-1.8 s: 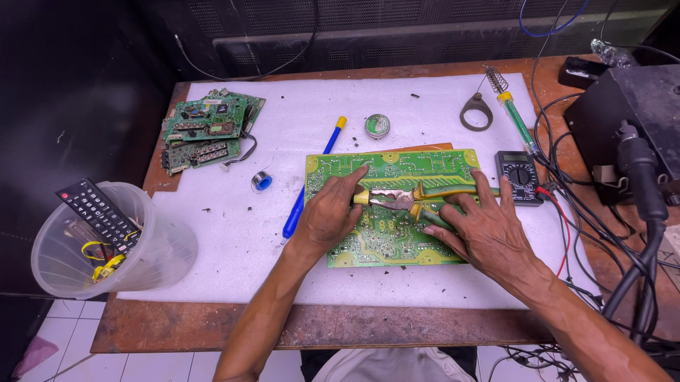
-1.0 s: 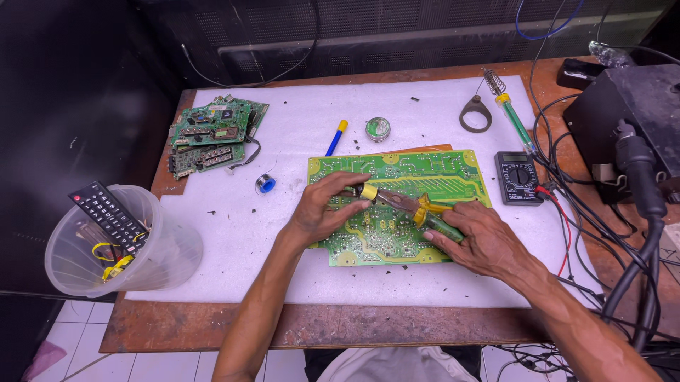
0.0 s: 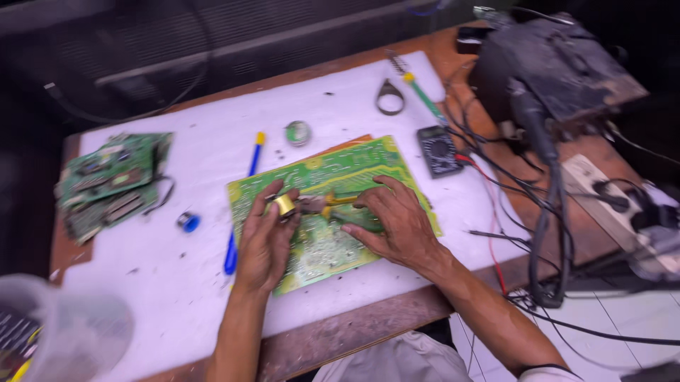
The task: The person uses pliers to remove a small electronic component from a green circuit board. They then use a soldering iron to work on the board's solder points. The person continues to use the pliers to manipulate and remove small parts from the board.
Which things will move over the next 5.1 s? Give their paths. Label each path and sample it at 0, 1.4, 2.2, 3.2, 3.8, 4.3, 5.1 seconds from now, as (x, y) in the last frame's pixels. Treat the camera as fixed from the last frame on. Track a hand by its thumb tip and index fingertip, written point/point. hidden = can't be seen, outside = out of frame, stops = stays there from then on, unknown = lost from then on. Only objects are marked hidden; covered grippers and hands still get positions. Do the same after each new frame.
small yellow transformer: (285, 205) (275, 198) (257, 203) (264, 202) (266, 201) (289, 204) (277, 195)
screwdriver with black and yellow handle: hidden (361, 234) (326, 253) (322, 264) (329, 262) (329, 250) (349, 252)
left hand: (276, 205)/(279, 184) (264, 197)/(275, 175) (252, 208)/(247, 177) (252, 203)/(261, 171) (255, 202)/(262, 175) (281, 207)/(284, 187) (268, 195)/(268, 174)
right hand: (346, 226)/(356, 206) (364, 250)/(352, 212) (328, 260)/(310, 234) (296, 243)/(274, 218) (304, 244)/(282, 224) (305, 227)/(287, 201) (321, 235)/(300, 216)

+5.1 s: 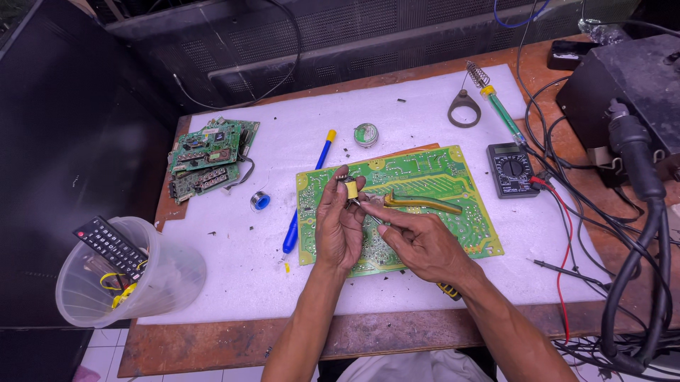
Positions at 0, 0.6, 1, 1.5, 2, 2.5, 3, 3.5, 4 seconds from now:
screwdriver with black and yellow handle: (409, 251) (415, 249) (417, 249) (410, 250) (398, 256) (408, 252) (410, 254) (397, 249) (394, 252)
right hand: (386, 230)/(369, 210) (389, 228)/(373, 211) (388, 227)/(376, 212) (383, 224)/(369, 202) (371, 219)/(362, 196) (381, 226)/(366, 209) (378, 226)/(363, 203) (376, 217)/(364, 195) (371, 216)/(364, 194)

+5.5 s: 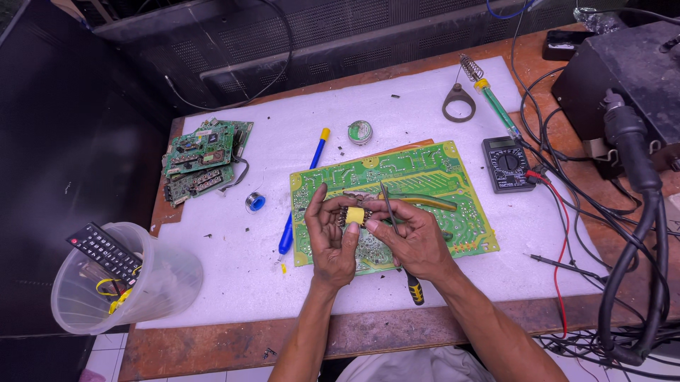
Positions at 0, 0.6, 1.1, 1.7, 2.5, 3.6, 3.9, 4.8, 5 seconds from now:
pliers with green and yellow handles: (404, 199) (404, 199) (404, 199) (404, 199) (369, 209) (352, 213) (359, 212) (362, 217) (369, 222)
small yellow transformer: (355, 215) (355, 212) (349, 212) (341, 211) (310, 209) (301, 197) (311, 192) (316, 202) (321, 204)
screwdriver with black and yellow handle: (402, 245) (399, 242) (400, 242) (406, 225) (409, 191) (408, 161) stops
left hand: (354, 224)/(321, 187) (352, 220)/(345, 199) (355, 223)/(334, 198) (345, 221)/(339, 202) (287, 201)/(311, 194) (301, 196)/(309, 185) (313, 194)/(314, 180) (321, 209)/(322, 188) (328, 207)/(331, 190)
right hand: (369, 224)/(369, 207) (367, 219)/(367, 205) (364, 225)/(363, 207) (373, 204)/(369, 191) (395, 232)/(408, 216) (376, 226)/(391, 228) (380, 235)/(393, 227) (394, 237)/(402, 182) (399, 245)/(392, 203)

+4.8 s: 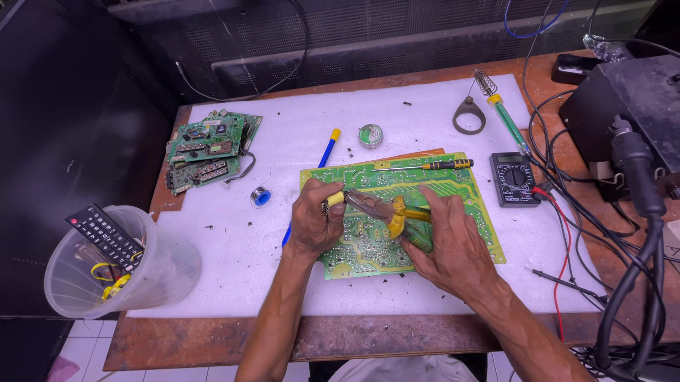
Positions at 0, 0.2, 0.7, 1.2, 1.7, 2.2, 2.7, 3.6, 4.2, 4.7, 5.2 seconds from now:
pliers with green and yellow handles: (397, 216) (399, 222) (402, 218) (398, 220) (412, 222) (419, 215) (413, 212) (409, 204) (418, 203) (417, 227) (411, 220)
small yellow transformer: (335, 199) (340, 203) (344, 185) (338, 183) (342, 180) (341, 172) (345, 176) (350, 183) (353, 193) (350, 220) (349, 195)
left hand: (340, 207)/(342, 186) (347, 205)/(350, 189) (334, 167)/(353, 176) (329, 167)/(348, 175) (334, 172)/(351, 172) (333, 169)/(345, 162) (335, 169)/(349, 163) (356, 186)/(366, 178) (359, 197)/(364, 214) (352, 230)/(365, 236) (359, 200)/(366, 195)
right hand: (408, 241)/(422, 187) (411, 249)/(408, 207) (408, 237)/(406, 213) (412, 246)/(415, 228) (426, 238)/(422, 224) (433, 226)/(426, 213) (420, 227)/(411, 214) (421, 217)/(423, 202) (432, 216)/(427, 177) (440, 239)/(411, 224) (431, 247)/(414, 206)

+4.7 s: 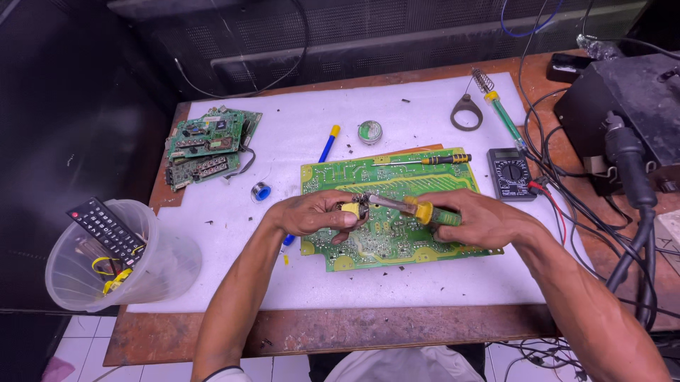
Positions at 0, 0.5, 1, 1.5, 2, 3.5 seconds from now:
pliers with green and yellow handles: (421, 210) (415, 207) (414, 207) (407, 222) (411, 202) (400, 202)
small yellow transformer: (352, 210) (351, 185) (344, 179) (320, 178) (336, 174) (344, 166)
small black pin strip fragment: hidden hidden hidden (373, 182) (366, 176) (377, 242)
left hand: (355, 219)/(367, 226) (361, 190)/(368, 185) (341, 167)/(361, 176) (306, 158)/(329, 177) (324, 167)/(344, 157) (351, 181)/(341, 177)
right hand: (440, 228)/(412, 214) (431, 237)/(414, 198) (422, 223)/(430, 185) (408, 257)/(396, 240) (427, 225)/(429, 211) (400, 224)/(392, 208)

